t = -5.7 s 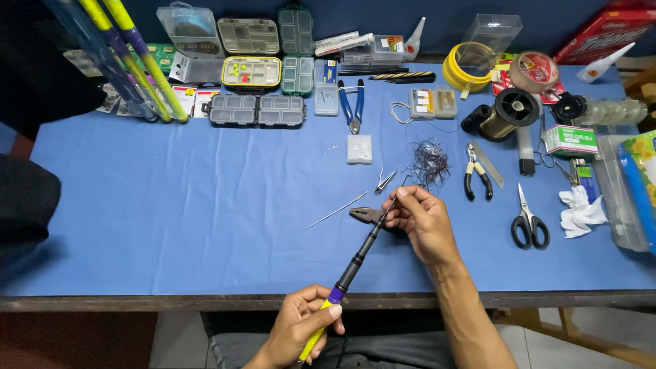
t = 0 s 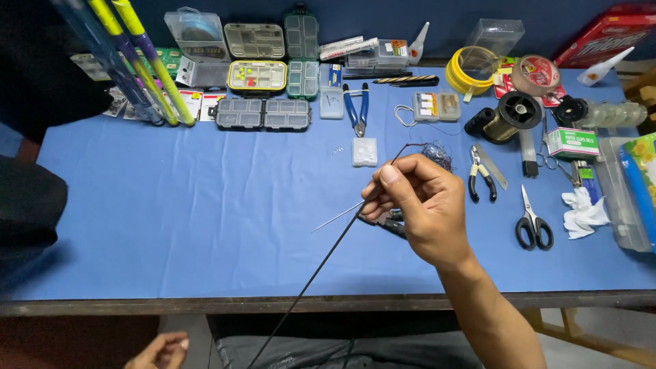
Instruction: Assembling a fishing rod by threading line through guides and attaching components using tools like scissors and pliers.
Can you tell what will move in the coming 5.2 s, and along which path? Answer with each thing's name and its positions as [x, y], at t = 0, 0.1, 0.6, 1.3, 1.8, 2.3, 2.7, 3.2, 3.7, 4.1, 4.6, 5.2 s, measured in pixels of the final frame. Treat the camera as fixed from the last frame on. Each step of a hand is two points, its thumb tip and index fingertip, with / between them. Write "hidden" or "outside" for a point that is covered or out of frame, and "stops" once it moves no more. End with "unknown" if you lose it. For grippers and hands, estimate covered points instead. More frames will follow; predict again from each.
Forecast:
yellow and purple telescopic fishing rod: [328, 256] [327, 255] [371, 202] [366, 174] [359, 172] [351, 164] [327, 153] [303, 139] [347, 147] [350, 149] [345, 147] [341, 146]
silver nail clipper: hidden hidden hidden hidden [386, 182] [386, 182] [386, 182] [386, 182] [386, 182] [386, 182] [389, 181] [373, 162]
left hand: [186, 344]/[188, 337] [193, 314]/[195, 304] [381, 199]/[382, 174] [372, 172]/[378, 152] [362, 169]/[366, 150] [351, 162]/[354, 144] [329, 151]/[331, 134] [303, 138]/[302, 120] [350, 144]/[354, 127] [352, 146]/[356, 128] [348, 144]/[352, 125] [343, 144]/[348, 129]
right hand: [386, 171]/[376, 184] [387, 170]/[378, 183] [403, 161]/[392, 168] [402, 139]/[380, 151] [400, 134]/[373, 149] [384, 145]/[362, 159] [375, 150]/[357, 162] [369, 152]/[355, 164] [382, 147]/[368, 158] [410, 142]/[398, 150] [377, 183]/[390, 184] [338, 180]/[341, 181]

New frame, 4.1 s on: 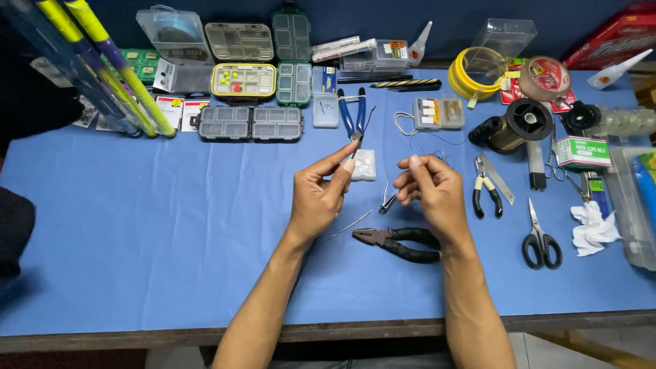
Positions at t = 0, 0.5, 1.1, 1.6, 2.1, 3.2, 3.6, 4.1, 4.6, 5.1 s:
yellow and purple telescopic fishing rod: [347, 166] [343, 165] [338, 164] [327, 160] stops
silver nail clipper: [388, 202] [390, 198] [373, 180] [357, 161] [344, 139] [339, 142] [339, 142] [339, 142] [344, 138] [392, 180]
left hand: [351, 164]/[354, 143] [345, 161]/[350, 141] [340, 161]/[346, 144] [328, 157]/[333, 140] stops
right hand: [413, 158]/[399, 165] [376, 197]/[390, 198] [334, 198]/[338, 198] [353, 162]/[358, 164] [349, 151]/[350, 128] [344, 154]/[342, 136] [343, 154]/[341, 136] [342, 155]/[341, 136] [345, 148]/[345, 132] [392, 189]/[400, 174]

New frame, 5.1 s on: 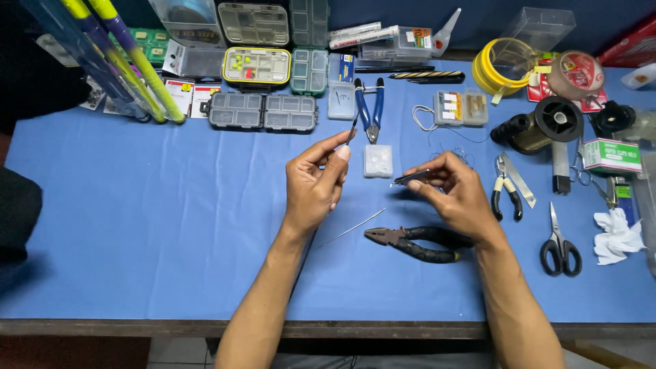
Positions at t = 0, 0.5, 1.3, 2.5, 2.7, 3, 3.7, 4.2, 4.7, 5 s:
yellow and purple telescopic fishing rod: [342, 154] [344, 154] [344, 153] [349, 155] [349, 155] [349, 155] [349, 156] [368, 165] [386, 178] [404, 165]
silver nail clipper: [411, 178] [416, 184] [416, 184] [411, 169] [411, 169] [410, 169] [409, 170] [420, 173] [477, 177] [492, 171]
left hand: [344, 150]/[351, 133] [345, 151]/[351, 133] [346, 151]/[352, 133] [351, 152]/[358, 134] [351, 152]/[358, 134] [351, 152]/[358, 135] [351, 153]/[358, 135] [371, 163]/[379, 144] [389, 174]/[399, 157] [411, 163]/[420, 141]
right hand: [410, 187]/[418, 171] [410, 189]/[419, 178] [409, 191]/[418, 178] [402, 172]/[414, 165] [402, 172]/[414, 165] [401, 173]/[413, 166] [401, 173]/[413, 166] [414, 177]/[428, 170] [472, 187]/[505, 183] [485, 184]/[529, 179]

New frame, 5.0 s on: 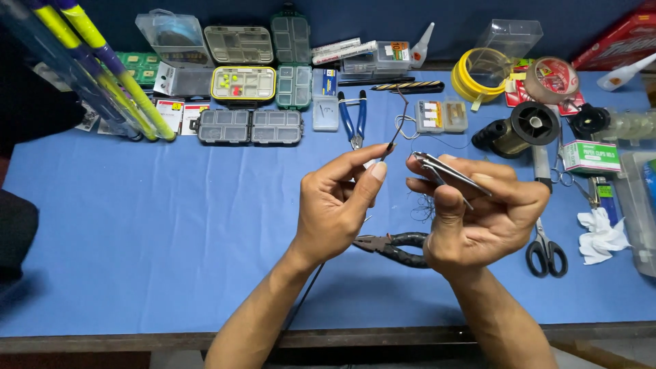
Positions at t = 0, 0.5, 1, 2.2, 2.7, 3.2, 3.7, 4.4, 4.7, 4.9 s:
yellow and purple telescopic fishing rod: [375, 172] [394, 161] [396, 158] [393, 163] [392, 157] stops
silver nail clipper: [451, 175] [458, 160] [457, 155] [445, 162] [439, 157] stops
left hand: [381, 171]/[390, 149] [398, 160]/[405, 134] [400, 156]/[405, 138] [399, 161]/[402, 152] [397, 153]/[402, 147] [396, 152]/[399, 139] stops
right hand: [444, 188]/[486, 182] [456, 172]/[499, 170] [448, 166]/[493, 166] [438, 174]/[483, 169] [430, 170]/[474, 165] [424, 167]/[460, 165] stops

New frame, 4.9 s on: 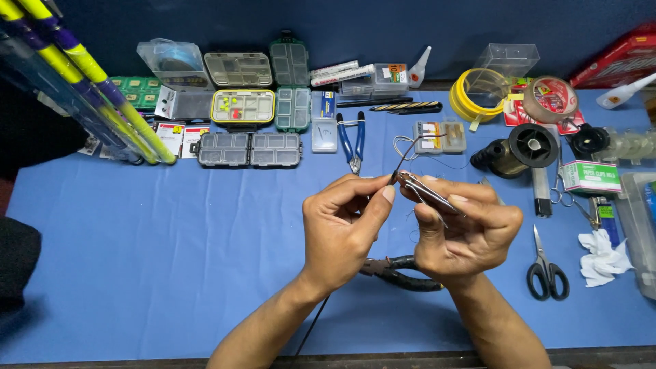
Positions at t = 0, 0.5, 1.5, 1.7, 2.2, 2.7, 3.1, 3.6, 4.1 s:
silver nail clipper: [427, 194] [426, 194] [421, 195] [420, 195] [420, 196] [421, 196] [433, 196] [442, 194] [452, 201]
left hand: [388, 190]/[393, 176] [391, 189]/[393, 174] [391, 187]/[392, 179] [389, 186]/[390, 180] [389, 185]/[391, 183] [388, 184]/[391, 184] [384, 181]/[385, 197] [385, 186]/[394, 184] [388, 184]/[401, 181]
right hand: [415, 206]/[453, 203] [415, 207]/[454, 203] [411, 207]/[448, 204] [408, 208]/[446, 205] [409, 208]/[444, 204] [407, 205]/[444, 201] [418, 211]/[459, 201] [428, 213]/[475, 201] [441, 212]/[480, 186]

